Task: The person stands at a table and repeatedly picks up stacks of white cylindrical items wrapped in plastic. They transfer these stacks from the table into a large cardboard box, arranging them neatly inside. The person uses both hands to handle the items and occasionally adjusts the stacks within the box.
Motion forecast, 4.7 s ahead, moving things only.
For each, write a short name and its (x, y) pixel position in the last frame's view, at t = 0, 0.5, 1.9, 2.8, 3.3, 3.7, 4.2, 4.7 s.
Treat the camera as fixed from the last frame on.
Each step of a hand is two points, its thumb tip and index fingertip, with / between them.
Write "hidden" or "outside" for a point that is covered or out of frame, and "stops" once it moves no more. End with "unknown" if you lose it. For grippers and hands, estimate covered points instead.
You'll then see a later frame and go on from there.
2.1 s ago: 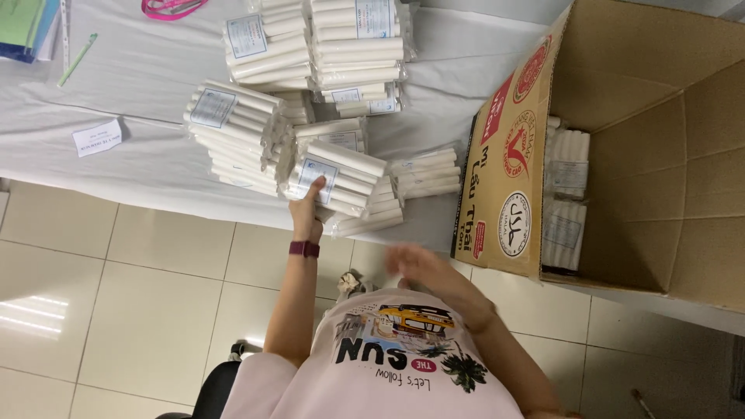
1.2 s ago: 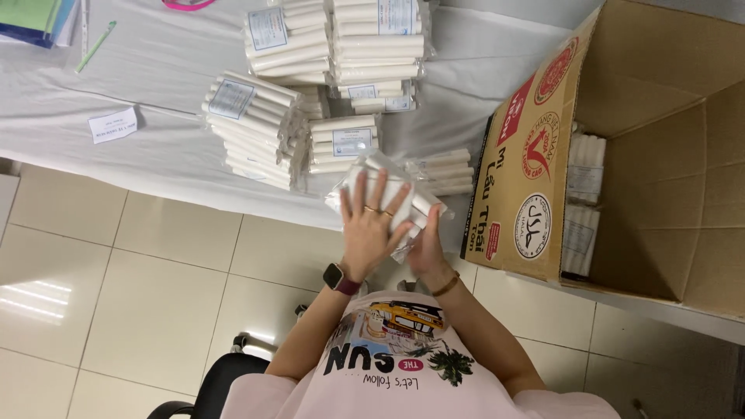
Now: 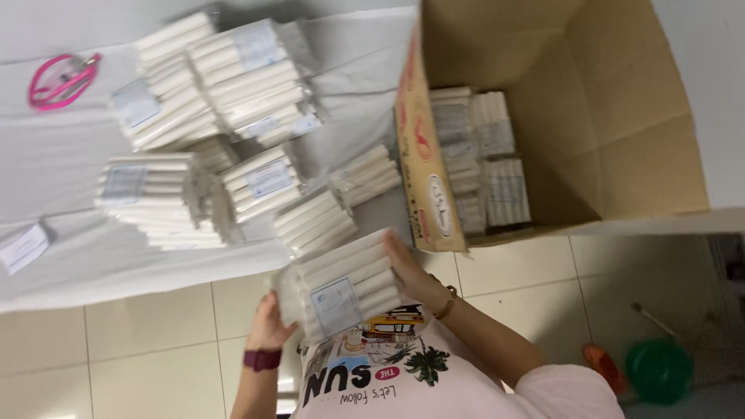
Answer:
plastic-wrapped pack of white sticks: (343, 286) (540, 276) hidden hidden hidden hidden hidden hidden
plastic-wrapped pack of white sticks: (314, 223) (314, 223) (314, 223) (312, 225) (321, 251) (313, 273) (322, 279) (321, 300)
white wiping cloth: (286, 296) (260, 266) (282, 280) (296, 244) (347, 303) (346, 255) (326, 224) (291, 244)
left hand: (270, 283)/(287, 284) (226, 248)/(243, 235) (264, 275)/(269, 269) (316, 235)/(304, 229) (366, 297)/(345, 279) (348, 265)/(345, 221) (331, 224)/(330, 206) (304, 286)/(323, 266)
right hand: (379, 241)/(381, 232) (580, 299)/(585, 254) (442, 170)/(438, 146) (421, 286)/(416, 286) (374, 211)/(336, 205) (369, 228)/(345, 199) (378, 245)/(344, 251) (340, 254)/(337, 231)

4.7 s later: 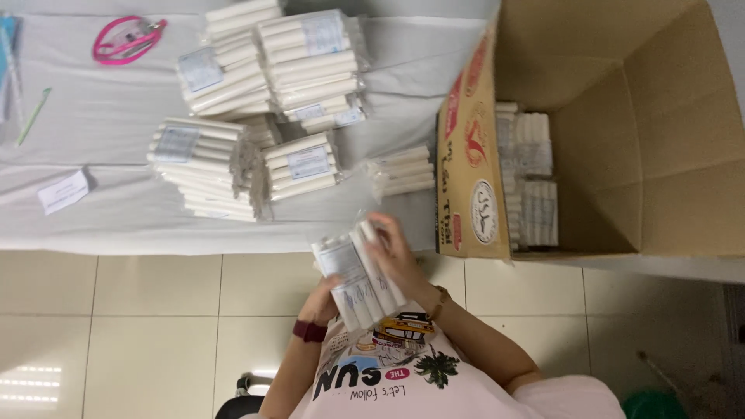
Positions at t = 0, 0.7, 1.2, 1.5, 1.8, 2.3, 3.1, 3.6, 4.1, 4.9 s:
plastic-wrapped pack of white sticks: (359, 275) (402, 289) (599, 79) (534, 120) (544, 121) (520, 136) stops
plastic-wrapped pack of white sticks: (197, 148) (197, 148) (197, 148) (197, 148) (197, 148) (189, 150) (205, 162) (324, 211) (347, 233) (349, 246)
white wiping cloth: (324, 222) (265, 245) (277, 223) (271, 235) (271, 249) (199, 214) (221, 213) (272, 249) (334, 218) hidden
left hand: (329, 267)/(347, 251) (262, 239)/(264, 220) (275, 210)/(273, 198) (271, 223)/(265, 210) (266, 239)/(264, 230) (206, 193)/(190, 216) (229, 193)/(203, 172) (273, 244)/(267, 218) (352, 218)/(338, 185) (308, 229)/(322, 225)
right hand: (373, 239)/(370, 216) (425, 316)/(422, 274) (575, 113)/(590, 109) (534, 125)/(538, 131) (517, 141)/(539, 111) (545, 119)/(554, 100) (430, 287)/(406, 260) (372, 228)/(363, 218) (388, 238)/(381, 234) (390, 224)/(391, 226)

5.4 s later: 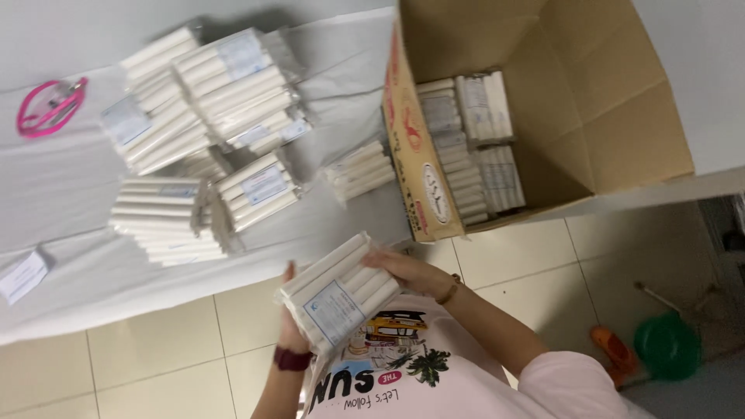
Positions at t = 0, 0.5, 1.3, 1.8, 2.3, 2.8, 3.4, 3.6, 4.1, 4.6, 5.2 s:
plastic-wrapped pack of white sticks: (340, 293) (362, 259) (494, 187) (516, 185) (486, 198) stops
plastic-wrapped pack of white sticks: (161, 203) (161, 203) (161, 203) (161, 203) (166, 199) (167, 207) (296, 221) (273, 243) (314, 255) (310, 268) (508, 191)
white wiping cloth: hidden (226, 298) (249, 289) (247, 283) (182, 234) (209, 255) (231, 267) (340, 258) (275, 265) (264, 267) (246, 270)
left hand: (283, 268)/(317, 266) (225, 287)/(234, 271) (239, 281)/(242, 263) (235, 276)/(237, 266) (197, 202)/(164, 233) (196, 235)/(198, 229) (265, 263)/(238, 244) (370, 266)/(346, 220) (269, 226)/(293, 218) (297, 273)/(299, 257) (200, 255)/(229, 222)
right hand: (366, 260)/(361, 250) (413, 282)/(412, 233) (492, 176)/(474, 155) (493, 175)/(492, 150) (520, 146)/(534, 127) (432, 338)/(404, 319) (356, 221)/(333, 210) (360, 221)/(334, 213) (364, 224)/(348, 229) (337, 257)/(344, 247) (534, 209)/(559, 178)

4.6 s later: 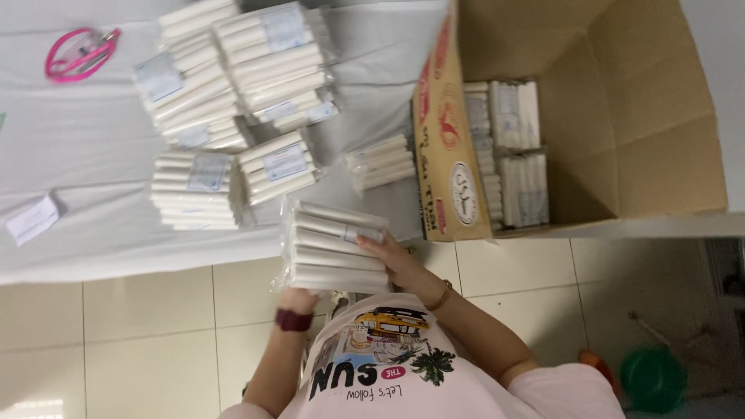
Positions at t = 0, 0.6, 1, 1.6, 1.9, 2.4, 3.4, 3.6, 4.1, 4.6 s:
plastic-wrapped pack of white sticks: (335, 248) (627, 165) (527, 105) (536, 107) (504, 114) stops
plastic-wrapped pack of white sticks: (193, 173) (193, 173) (193, 173) (193, 173) (193, 173) (186, 167) (313, 202) (336, 197) (331, 222) (340, 235)
white wiping cloth: (286, 242) (273, 242) (277, 239) (253, 239) (231, 217) (205, 201) (291, 249) (258, 220) (306, 197) (307, 175)
left hand: (316, 253)/(319, 237) (231, 221)/(260, 192) (236, 225)/(260, 194) (220, 247)/(233, 227) (196, 210)/(211, 206) (221, 172)/(191, 195) (301, 230)/(304, 219) (292, 222)/(275, 198) (344, 198)/(323, 160) (306, 190)/(315, 170)
right hand: (359, 241)/(364, 233) (581, 209)/(610, 180) (539, 115)/(520, 119) (571, 117)/(551, 108) (604, 140)/(597, 131) (596, 192)/(601, 169) (375, 210)/(347, 204) (387, 210)/(362, 200) (393, 222)/(365, 212) (398, 216)/(371, 215)

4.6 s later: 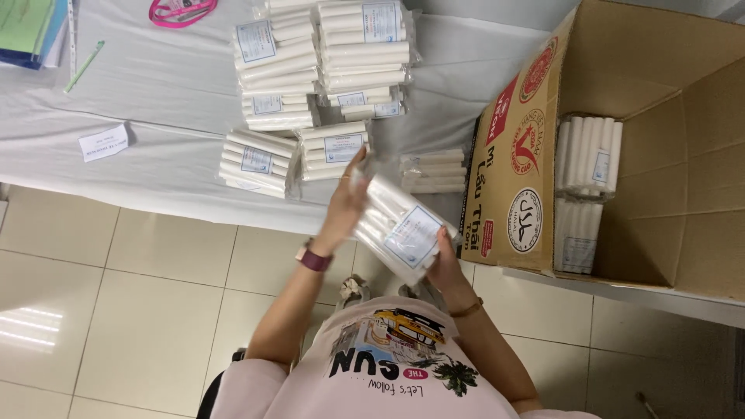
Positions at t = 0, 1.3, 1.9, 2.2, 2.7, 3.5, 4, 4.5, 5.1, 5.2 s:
plastic-wrapped pack of white sticks: (398, 228) (455, 231) (546, 226) (540, 228) (571, 234) (558, 229) stops
plastic-wrapped pack of white sticks: (335, 148) (335, 148) (335, 148) (335, 148) (335, 148) (329, 148) (356, 203) (357, 206) (368, 257) (369, 257)
white wiping cloth: (370, 166) (246, 225) (270, 224) (267, 238) (317, 205) (338, 192) (337, 249) (368, 221) (318, 229) (309, 231)
left hand: (367, 181)/(378, 164) (226, 205)/(246, 191) (249, 208)/(263, 189) (245, 227)/(257, 215) (293, 191)/(307, 189) (324, 167)/(321, 173) (332, 227)/(327, 212) (409, 254)/(398, 211) (318, 228)/(347, 230) (321, 232)/(339, 233)
right hand: (444, 227)/(415, 220) (509, 264)/(545, 234) (544, 208)/(534, 189) (548, 202)/(543, 197) (548, 222)/(575, 183) (451, 353)/(418, 327) (397, 218)/(378, 212) (407, 224)/(387, 214) (404, 236)/(387, 239) (397, 241)/(382, 243)

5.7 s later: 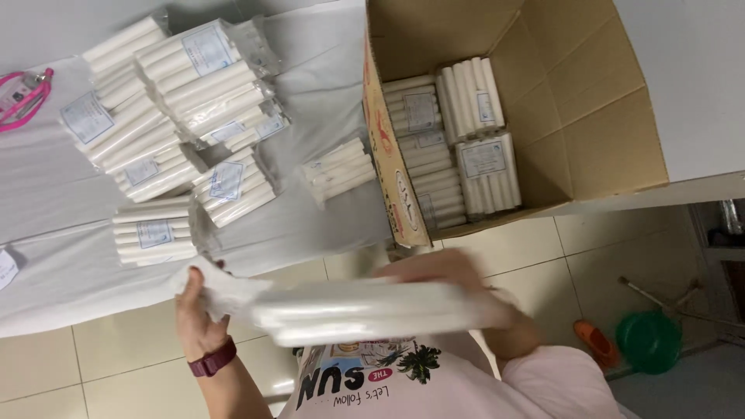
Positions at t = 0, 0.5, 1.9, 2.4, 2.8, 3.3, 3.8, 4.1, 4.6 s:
plastic-wrapped pack of white sticks: (372, 311) (462, 72) hidden hidden hidden (429, 97) stops
plastic-wrapped pack of white sticks: (156, 232) (156, 232) (181, 213) (242, 217) (286, 203) (314, 222) (323, 231) (321, 243) (268, 266)
white wiping cloth: (221, 291) (248, 264) (218, 234) (261, 275) (249, 253) (277, 213) (270, 207) hidden hidden
left hand: (204, 273)/(212, 261) (222, 253)/(229, 240) (198, 214)/(185, 221) (257, 244)/(254, 231) (259, 251)/(239, 229) (317, 207)/(279, 175) (277, 204)/(283, 191) (269, 239)/(309, 223) (228, 274)/(242, 269)
right hand: (397, 290)/(388, 246) (470, 60)/(483, 37) (506, 144)/(500, 127) (297, 246)/(290, 221) (334, 198)/(309, 193) (371, 208)/(350, 219) (362, 204)/(344, 211) (355, 204)/(352, 212) (312, 243)/(310, 229)

